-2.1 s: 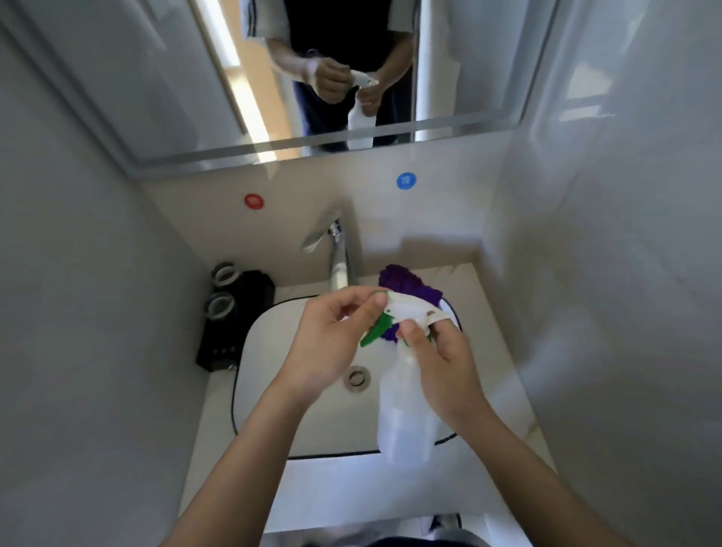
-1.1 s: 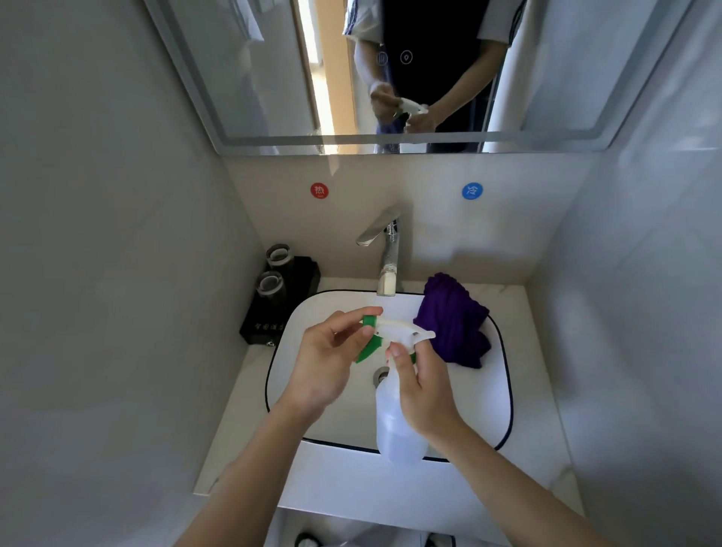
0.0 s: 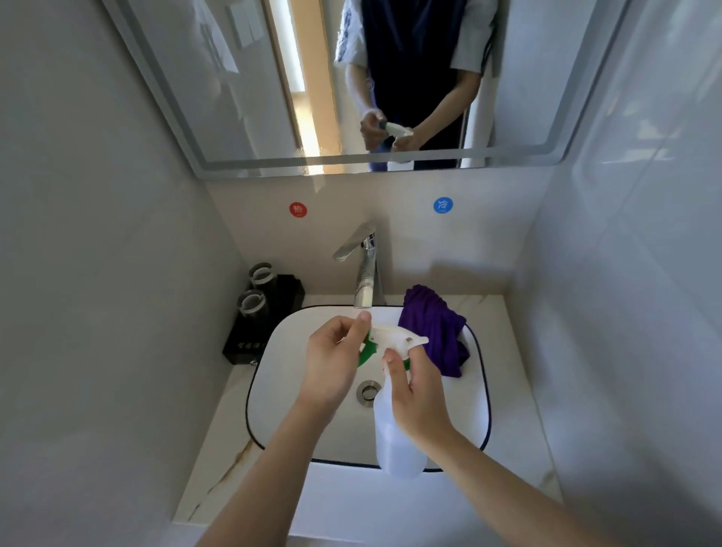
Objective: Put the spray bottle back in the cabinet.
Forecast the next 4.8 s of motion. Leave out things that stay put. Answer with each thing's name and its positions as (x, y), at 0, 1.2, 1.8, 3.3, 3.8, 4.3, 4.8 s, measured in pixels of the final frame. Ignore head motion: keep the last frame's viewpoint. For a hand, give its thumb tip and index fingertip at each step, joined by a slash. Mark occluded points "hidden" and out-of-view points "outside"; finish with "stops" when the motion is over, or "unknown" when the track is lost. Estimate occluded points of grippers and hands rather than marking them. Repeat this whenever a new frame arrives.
white spray bottle with green trigger: (393, 404) (390, 400) (393, 400) (390, 398) (368, 416) (395, 523) outside
left hand: (361, 314)/(369, 337) (363, 321)/(371, 321) (360, 308)/(354, 321) (351, 310)/(352, 315) (344, 360)/(351, 356) (382, 544)/(388, 486) outside
right hand: (392, 348)/(396, 369) (389, 345)/(388, 361) (386, 342)/(398, 366) (389, 346)/(392, 362) (379, 367)/(384, 388) (423, 504)/(423, 501) outside

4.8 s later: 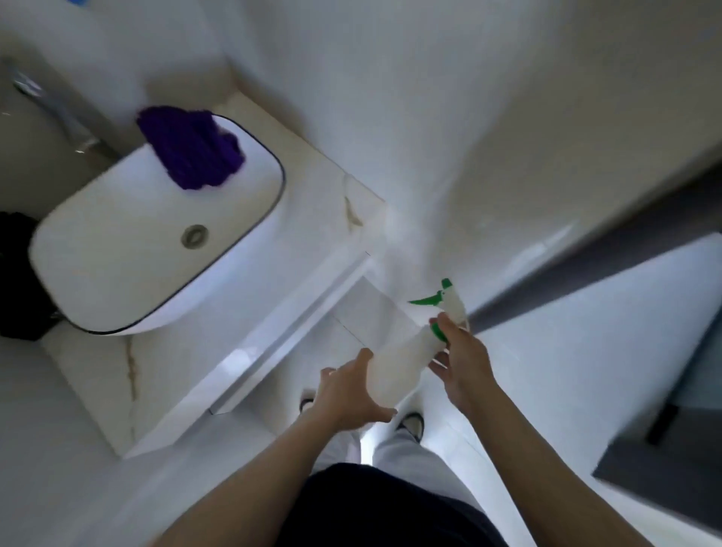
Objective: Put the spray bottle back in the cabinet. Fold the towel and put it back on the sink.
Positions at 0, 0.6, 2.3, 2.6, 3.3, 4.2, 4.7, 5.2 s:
white spray bottle with green trigger: (411, 354) (368, 411) hidden hidden hidden hidden hidden hidden
left hand: (400, 410)/(373, 357) (343, 453)/(330, 414) unknown
right hand: (435, 318)/(430, 322) (392, 389)/(385, 397) unknown

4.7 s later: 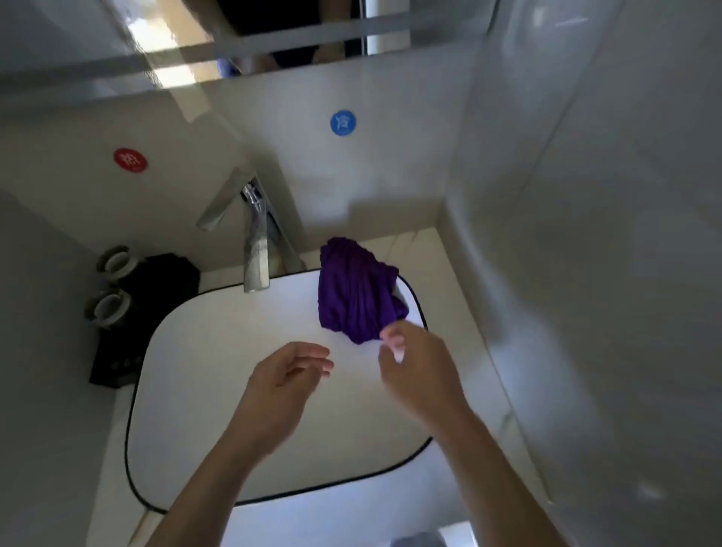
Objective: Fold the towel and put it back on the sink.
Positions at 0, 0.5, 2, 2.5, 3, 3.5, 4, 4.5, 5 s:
purple towel: (358, 290) (358, 285) (184, 416) (128, 395) (30, 438) (60, 433) (169, 468) (145, 403) (139, 384)
left hand: (306, 373)/(326, 359) (248, 434)/(264, 414) (110, 355)/(134, 349) outside outside outside outside outside outside
right hand: (388, 347)/(383, 348) (341, 300)/(335, 286) (258, 349)/(276, 356) (231, 357)/(205, 361) (211, 344)/(187, 342) (258, 294)/(260, 308) (347, 347)/(327, 237) (361, 332)/(337, 284) (379, 301)/(380, 311)

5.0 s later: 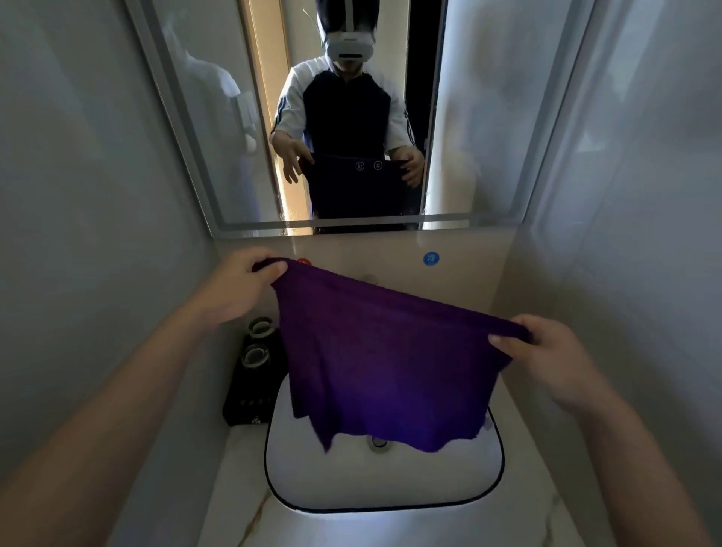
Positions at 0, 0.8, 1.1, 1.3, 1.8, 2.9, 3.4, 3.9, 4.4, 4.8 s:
purple towel: (386, 359) (387, 378) (377, 375) (361, 381) (344, 400) (380, 355) (366, 401) (368, 421) (386, 403) (364, 400)
left hand: (283, 265)/(286, 278) (361, 316)/(374, 317) (377, 341)/(380, 314) (368, 344)/(378, 317) (337, 321)/(364, 318) (315, 284)/(336, 269) (282, 334)/(292, 331) (342, 418)/(360, 414) (336, 387)/(334, 372) (323, 387)/(334, 363)
right hand: (491, 338)/(493, 341) (414, 320)/(401, 316) (383, 352)/(362, 328) (386, 364)/(351, 329) (368, 372)/(373, 360) (420, 336)/(408, 307) (390, 372)/(371, 385) (381, 333)/(366, 336) (400, 351)/(405, 334) (399, 398)/(395, 370)

